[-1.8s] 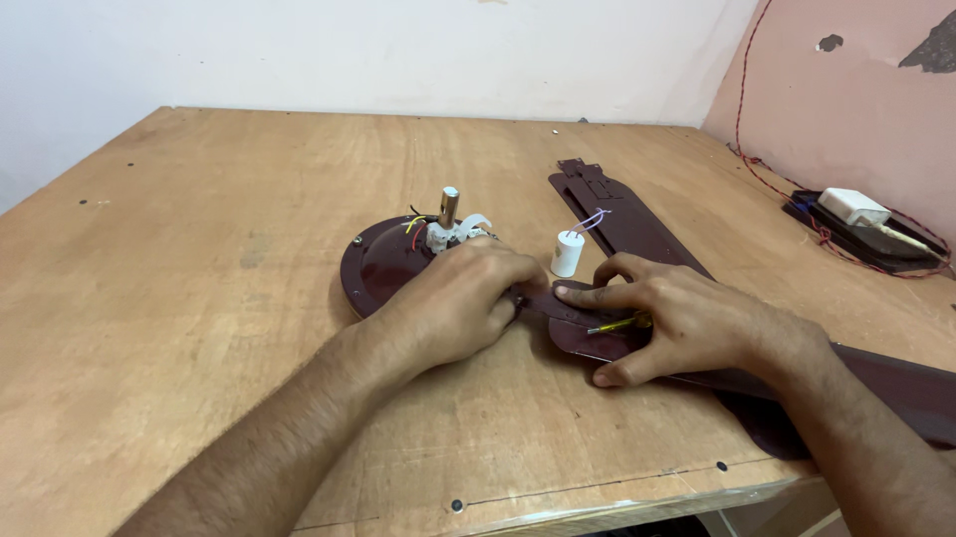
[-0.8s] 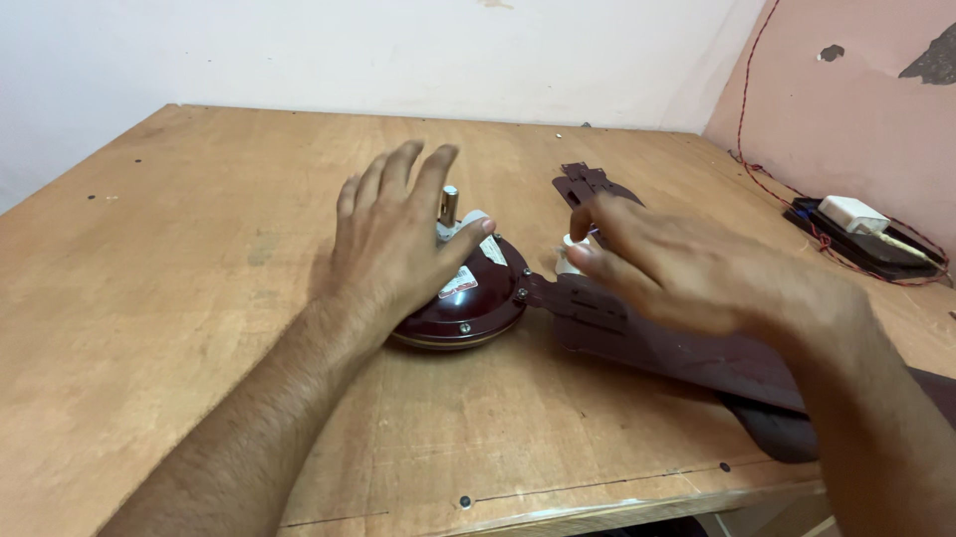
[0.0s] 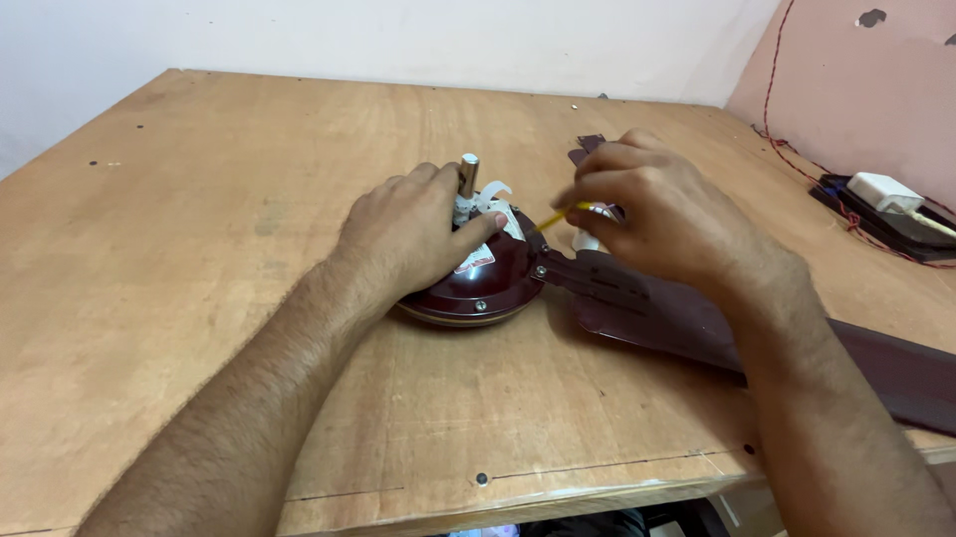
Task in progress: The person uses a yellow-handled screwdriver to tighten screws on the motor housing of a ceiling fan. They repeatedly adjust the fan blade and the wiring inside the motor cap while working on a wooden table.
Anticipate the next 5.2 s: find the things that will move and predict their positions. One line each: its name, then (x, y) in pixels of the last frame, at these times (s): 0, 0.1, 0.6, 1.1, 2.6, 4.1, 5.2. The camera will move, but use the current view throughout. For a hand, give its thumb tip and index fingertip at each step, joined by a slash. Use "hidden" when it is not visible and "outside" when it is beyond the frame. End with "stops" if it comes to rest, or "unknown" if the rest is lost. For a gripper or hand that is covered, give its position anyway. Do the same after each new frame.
yellow-handled screwdriver: (563, 213) (572, 224) (576, 229) (579, 211) (576, 195) (582, 188) (577, 196)
right hand: (573, 227)/(564, 206) (590, 228)/(579, 210) (584, 230)/(585, 218) (595, 202)/(555, 190) (561, 180)/(550, 115) (554, 200)/(557, 139) (575, 183)/(555, 146)

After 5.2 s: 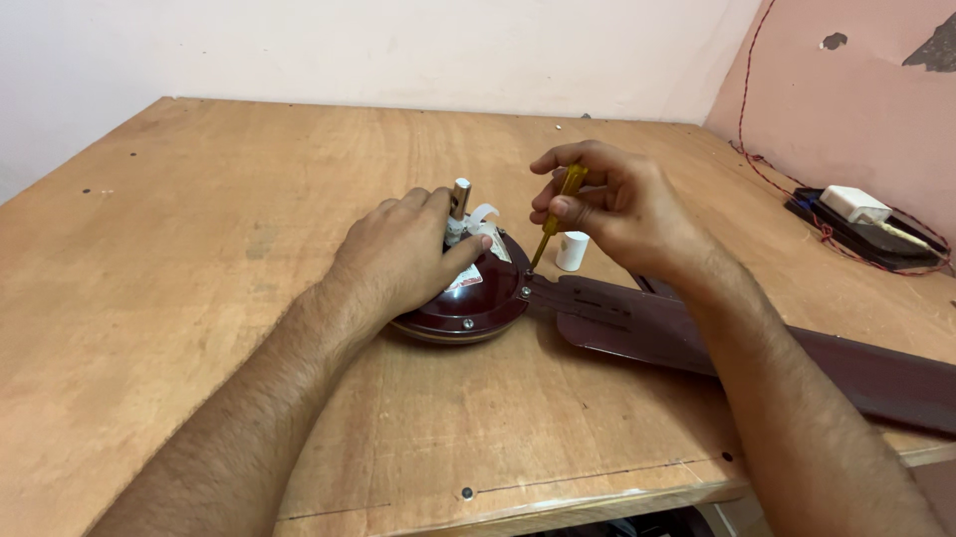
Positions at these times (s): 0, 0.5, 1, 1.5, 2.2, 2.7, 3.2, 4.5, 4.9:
left hand: (486, 243)/(442, 207) (489, 254)/(445, 200) (494, 297)/(438, 228) (497, 293)/(442, 224) (499, 289)/(445, 218) stops
right hand: (554, 203)/(535, 169) (549, 196)/(531, 151) (544, 202)/(533, 172) (544, 207)/(526, 158) (564, 222)/(539, 146) (546, 231)/(548, 157) (544, 241)/(548, 173) (551, 240)/(553, 175) (553, 228)/(534, 169)

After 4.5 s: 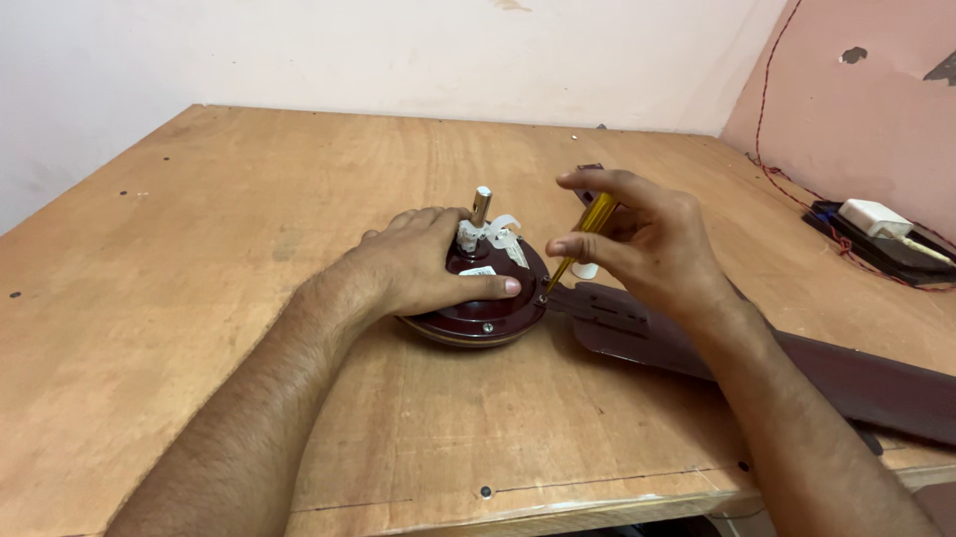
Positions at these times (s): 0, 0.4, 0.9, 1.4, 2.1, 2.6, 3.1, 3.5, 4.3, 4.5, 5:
yellow-handled screwdriver: (584, 233) (575, 232) (576, 229) (585, 252) (584, 239) (633, 195) (619, 247) (597, 246) (612, 229) (600, 249) (577, 265)
white capacitor with purple wires: (584, 270) (584, 270) (584, 270) (584, 270) (584, 270) (584, 270) (584, 270) (581, 250) (570, 236) (549, 237) (512, 235)
left hand: (514, 296)/(459, 226) (512, 298)/(460, 222) (503, 319)/(453, 220) (501, 324)/(451, 222) (502, 320)/(450, 222) (498, 319)/(457, 201) (500, 316)/(454, 188) (504, 319)/(453, 178) (505, 317)/(456, 177) (504, 323)/(465, 182) (502, 272)/(497, 217)
right hand: (565, 249)/(567, 184) (568, 236)/(549, 178) (550, 227)/(571, 184) (586, 250)/(571, 241) (568, 232)/(584, 223) (613, 196)/(635, 154) (595, 258)/(635, 207) (565, 265)/(605, 209) (554, 266)/(572, 206) (531, 271)/(554, 234) (523, 275)/(545, 257)

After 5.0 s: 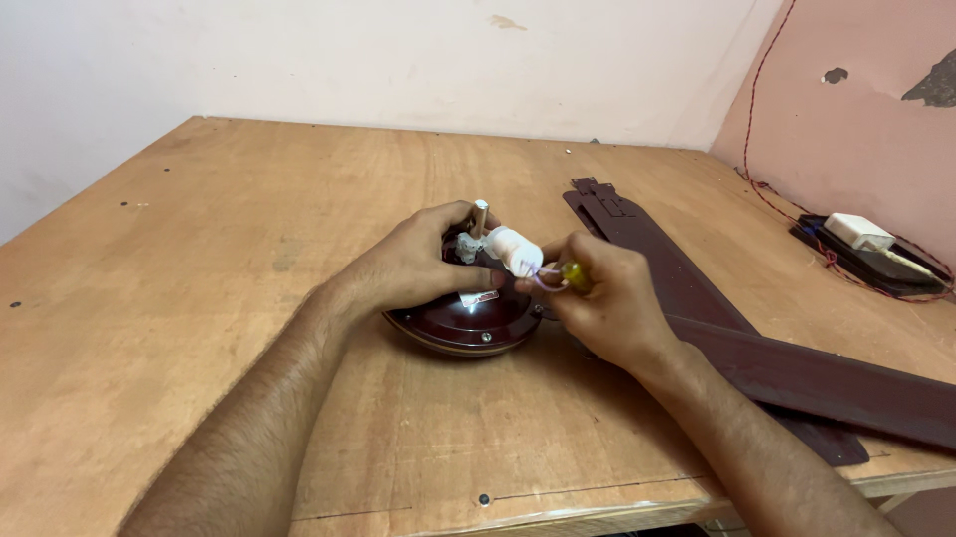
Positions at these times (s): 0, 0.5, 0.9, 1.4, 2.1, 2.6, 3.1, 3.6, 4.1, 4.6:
yellow-handled screwdriver: (574, 276) (558, 288) (605, 250) (588, 259) (566, 300) (545, 290) (538, 284) (526, 272) (529, 271) (578, 276)
white capacitor with purple wires: (514, 251) (514, 262) (560, 227) (552, 246) (526, 270) (515, 254) (517, 255) (511, 248) stops
left hand: (501, 283)/(495, 229) (497, 286)/(496, 228) (489, 268)/(492, 226) (473, 261)/(477, 210) (483, 265)/(477, 217) (480, 265)/(486, 225) (478, 265)/(489, 232) (476, 266)/(487, 230) (483, 277)/(479, 233) (474, 280)/(477, 232)
right hand: (521, 286)/(543, 269) (513, 294)/(535, 284) (562, 257)/(581, 219) (557, 265)/(567, 230) (514, 299)/(545, 270) (505, 287)/(553, 287) (511, 289)/(556, 275) (496, 282)/(547, 266) (486, 274)/(535, 271) (549, 278)/(552, 238)

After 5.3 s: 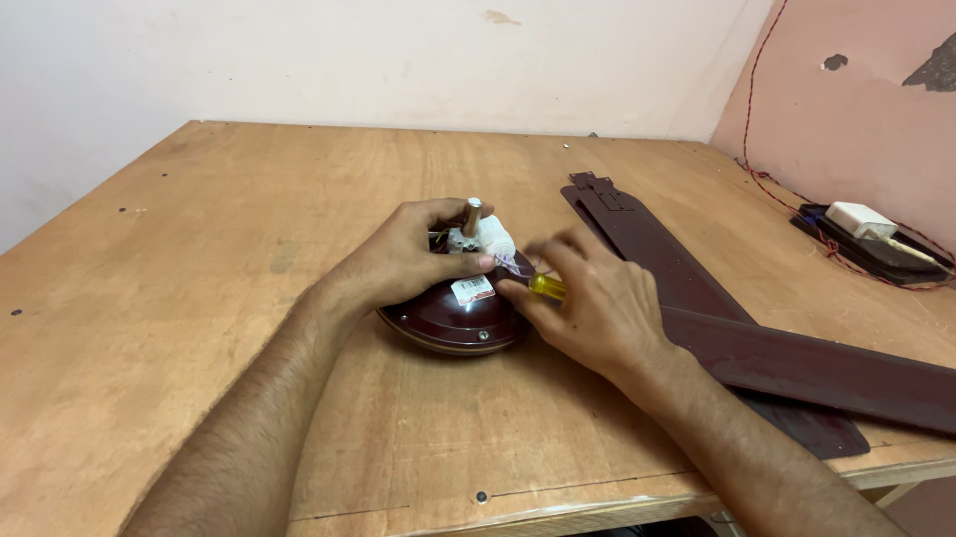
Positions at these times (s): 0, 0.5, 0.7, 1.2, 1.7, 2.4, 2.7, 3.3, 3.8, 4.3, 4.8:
yellow-handled screwdriver: (547, 286) (524, 277) (533, 256) (550, 235) (535, 237) (537, 224) (540, 233) (553, 224) (586, 235) (580, 236) (588, 223)
left hand: (496, 264)/(486, 208) (486, 233)/(468, 212) (475, 226)/(471, 213) (476, 228)/(476, 213) (477, 233)/(475, 215) (483, 241)/(473, 222) (483, 232)/(472, 223) (480, 231)/(474, 223) (481, 232)/(472, 220) (487, 218)/(467, 179) (536, 238)/(517, 227)
right hand: (510, 291)/(537, 260) (503, 274)/(521, 239) (502, 260)/(526, 235) (508, 234)/(528, 242) (498, 231)/(518, 249) (517, 233)/(513, 260) (496, 239)/(511, 230) (503, 228)/(513, 223) (539, 244)/(521, 217) (533, 237)/(534, 227) (545, 228)/(542, 230)

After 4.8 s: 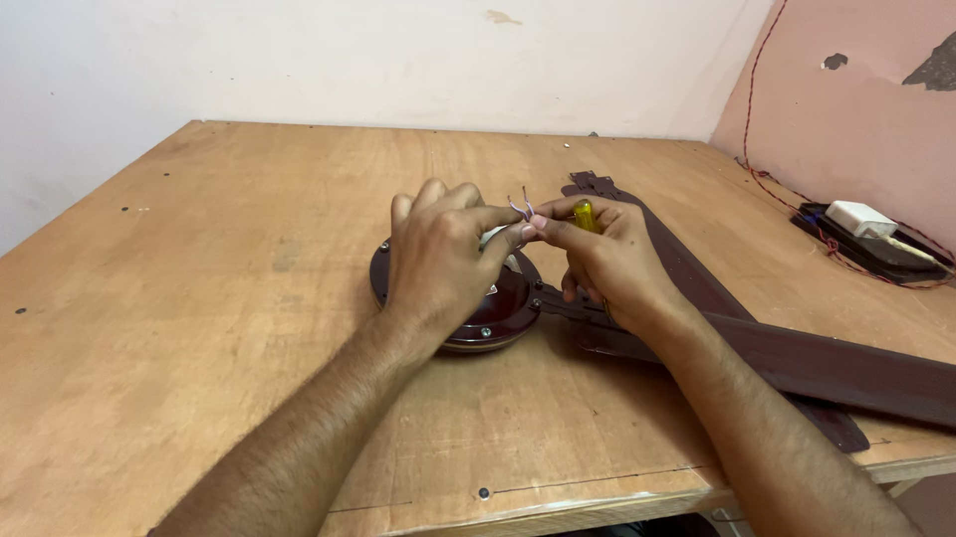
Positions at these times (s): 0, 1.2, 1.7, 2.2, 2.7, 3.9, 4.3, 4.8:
yellow-handled screwdriver: (584, 218) (578, 221) (586, 217) (582, 219) (577, 227) (561, 251) (552, 250) (566, 211)
white capacitor with purple wires: (494, 236) (488, 230) (488, 230) (489, 228) (491, 226) (492, 223) (481, 222) (479, 220)
left hand: (532, 233)/(512, 223) (517, 225)/(502, 227) (516, 224)/(506, 223) (498, 219)/(469, 252) (449, 229)/(460, 200) (455, 230)/(466, 204) (465, 233)/(466, 199) (478, 247)/(460, 199)
right hand: (540, 223)/(537, 225) (529, 223)/(530, 225) (541, 213)/(541, 222) (534, 217)/(533, 225) (525, 229)/(523, 227) (523, 251)/(522, 238) (515, 251)/(513, 237) (542, 218)/(527, 210)

